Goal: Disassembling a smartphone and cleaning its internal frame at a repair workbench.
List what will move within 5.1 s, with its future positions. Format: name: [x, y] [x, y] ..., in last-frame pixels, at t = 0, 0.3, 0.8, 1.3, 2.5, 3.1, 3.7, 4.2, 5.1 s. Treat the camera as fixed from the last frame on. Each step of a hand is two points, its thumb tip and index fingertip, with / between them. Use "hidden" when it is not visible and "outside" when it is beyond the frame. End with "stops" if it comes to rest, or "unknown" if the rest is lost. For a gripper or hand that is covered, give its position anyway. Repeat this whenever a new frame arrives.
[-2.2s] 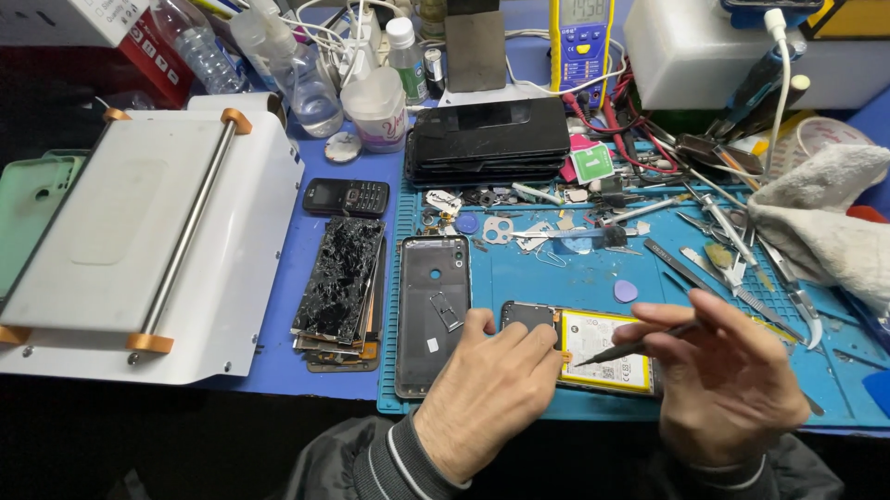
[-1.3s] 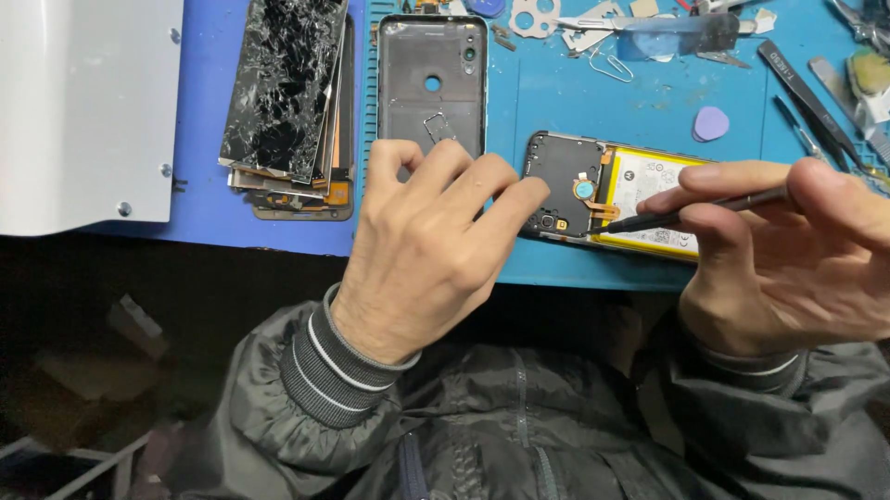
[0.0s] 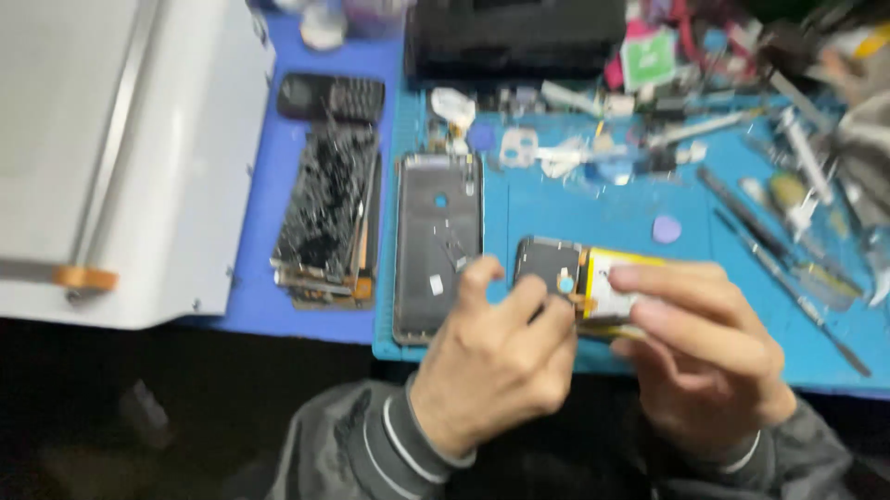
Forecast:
black precision screwdriver: [619, 321] [606, 309] [599, 308] [587, 296] [588, 305] [594, 303] [638, 281] [682, 299] [541, 296]
left hand: [558, 322]/[562, 329] [565, 332]/[566, 322] [569, 338]/[569, 333] [575, 332]/[569, 338] [571, 334]/[564, 338] [572, 329]/[565, 331] [571, 330]/[569, 342] [502, 303]/[516, 292] [526, 327]/[533, 274]
right hand: [617, 338]/[655, 311] [613, 319]/[622, 279] [585, 305]/[609, 270] [582, 295]/[587, 244] [591, 306]/[599, 264] [593, 306]/[610, 264] [612, 288]/[669, 241] [679, 292]/[755, 250] [559, 308]/[588, 280]

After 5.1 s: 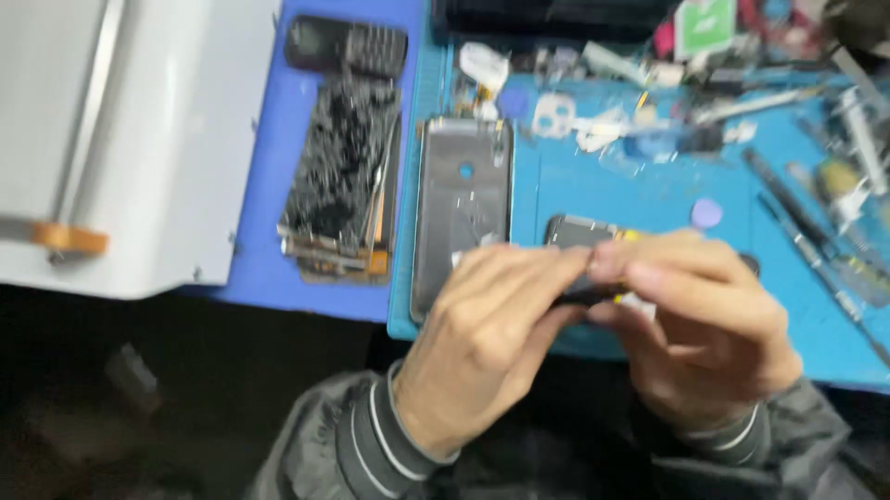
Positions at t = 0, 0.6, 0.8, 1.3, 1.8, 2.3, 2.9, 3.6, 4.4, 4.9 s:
black precision screwdriver: [591, 290] [606, 293] [611, 293] [622, 295] [624, 296] hidden hidden [592, 290] [607, 281] [602, 286]
left hand: [568, 320]/[583, 266] [583, 320]/[590, 297] [576, 324]/[599, 302] [539, 332]/[538, 313] [541, 322]/[538, 311] [560, 334]/[587, 272] [575, 316]/[605, 268] [590, 322]/[590, 270] [530, 290]/[539, 270] [532, 300]/[539, 293]
right hand: [608, 303]/[648, 277] [586, 304]/[603, 265] [599, 306]/[608, 265] [619, 288]/[678, 254] [624, 282]/[680, 253] [562, 300]/[595, 266] [596, 304]/[609, 258] [594, 301]/[609, 258] [616, 287]/[623, 238] [607, 268]/[647, 239]

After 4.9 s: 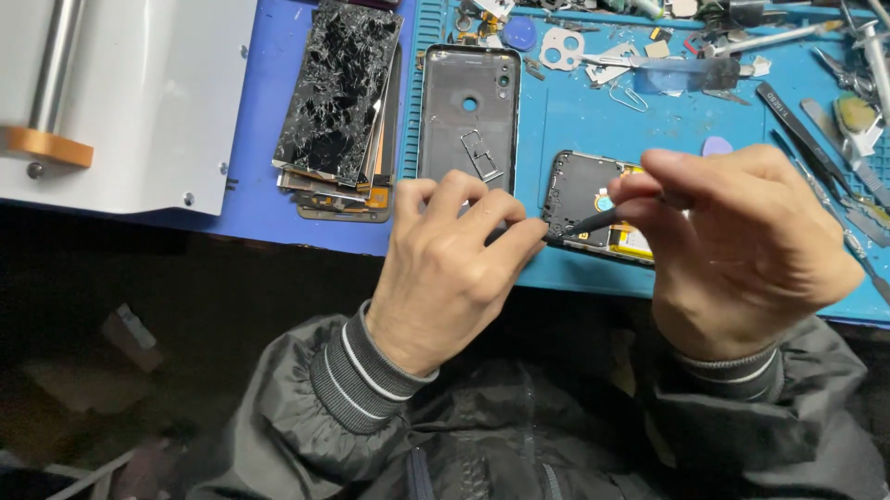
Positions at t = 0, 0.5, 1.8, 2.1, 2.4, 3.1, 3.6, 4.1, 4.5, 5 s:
black precision screwdriver: [609, 217] [615, 206] [749, 204] [747, 204] [744, 197] [636, 215] [610, 216] [605, 212] [600, 208] [595, 203]
left hand: [531, 235]/[539, 227] [530, 231]/[543, 222] [563, 231]/[560, 238] [460, 133]/[454, 146] [455, 135]/[453, 141] [492, 234]/[480, 242] [486, 232]/[489, 221] [544, 254]/[561, 225] [574, 250]/[593, 191] [546, 226]/[546, 213]
right hand: [615, 198]/[664, 160] [618, 204]/[670, 134] [778, 183]/[820, 160] [775, 181]/[804, 155] [772, 179]/[832, 145] [642, 200]/[725, 168] [614, 205]/[698, 188] [544, 235]/[586, 215] [583, 214]/[617, 179] [589, 221]/[592, 155]

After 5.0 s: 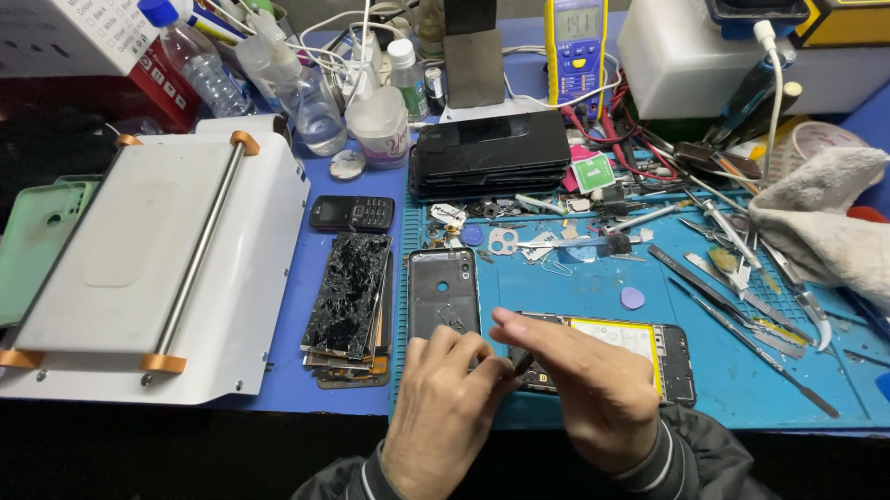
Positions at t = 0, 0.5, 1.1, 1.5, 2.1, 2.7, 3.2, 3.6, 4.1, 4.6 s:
black precision screwdriver: [523, 361] [521, 357] [518, 352] [517, 354] [514, 358] [516, 366] [541, 366] [629, 346] [621, 353] [597, 358]
left hand: [509, 380]/[505, 369] [508, 378]/[507, 368] [496, 379]/[507, 365] [506, 380]/[509, 369] [490, 382]/[504, 372] [487, 384]/[501, 372] [494, 379]/[501, 379] [508, 377]/[507, 386] [499, 382]/[500, 391] [470, 360]/[474, 370]
right hand: [527, 374]/[509, 330] [517, 364]/[517, 337] [532, 360]/[516, 321] [511, 379]/[508, 344] [526, 368]/[514, 335] [530, 368]/[517, 335] [562, 358]/[571, 318] [643, 340]/[683, 293] [634, 343]/[665, 299] [611, 345]/[647, 316]

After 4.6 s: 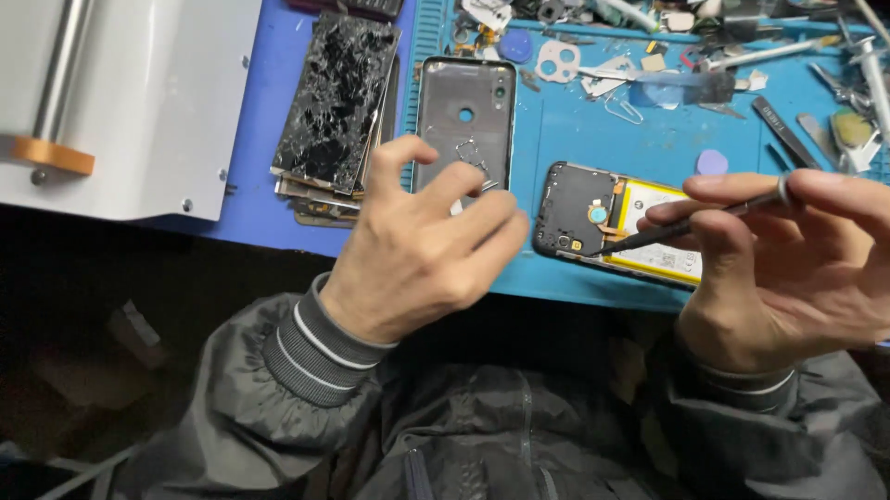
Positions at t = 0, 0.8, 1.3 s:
black precision screwdriver: [691, 224] [621, 213] [618, 214]
left hand: [506, 200]/[509, 214] [516, 217]/[512, 241] [519, 231]/[508, 249]
right hand: [715, 209]/[817, 173] [636, 192]/[718, 174] [632, 201]/[727, 177]

